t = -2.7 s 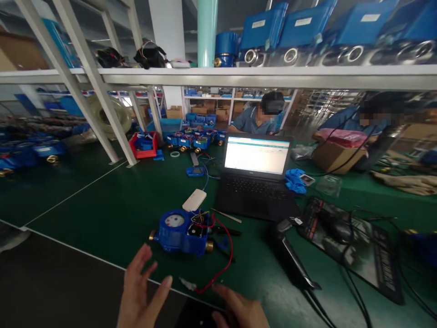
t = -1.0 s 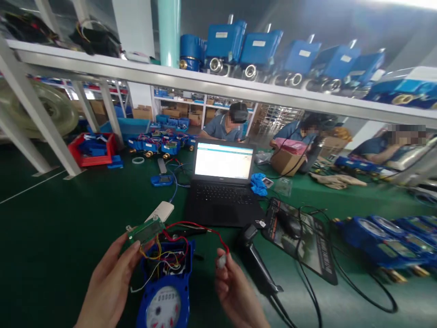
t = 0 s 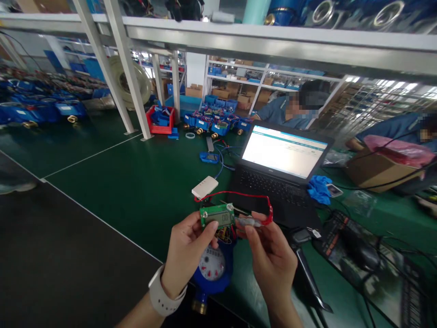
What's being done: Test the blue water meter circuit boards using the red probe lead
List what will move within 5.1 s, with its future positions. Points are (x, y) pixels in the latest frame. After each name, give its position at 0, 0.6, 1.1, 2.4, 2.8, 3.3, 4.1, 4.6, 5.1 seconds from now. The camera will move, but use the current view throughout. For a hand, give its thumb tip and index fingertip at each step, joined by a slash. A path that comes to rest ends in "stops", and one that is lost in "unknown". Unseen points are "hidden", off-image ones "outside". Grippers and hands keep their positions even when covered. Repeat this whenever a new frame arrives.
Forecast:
red probe lead: (269, 206) (268, 204) (267, 203) (263, 208) (261, 207) (258, 203) stops
green circuit board with display: (217, 216) (219, 218) (222, 221) (209, 224) (211, 228) (213, 231) stops
left hand: (219, 223)/(218, 221) (221, 226)/(222, 228) (224, 231)/(225, 232) (222, 224)/(216, 249) (225, 229)/(218, 245) (226, 233)/(222, 247) stops
right hand: (247, 229)/(251, 215) (245, 229)/(247, 217) (245, 225)/(246, 215) (240, 233)/(241, 223) stops

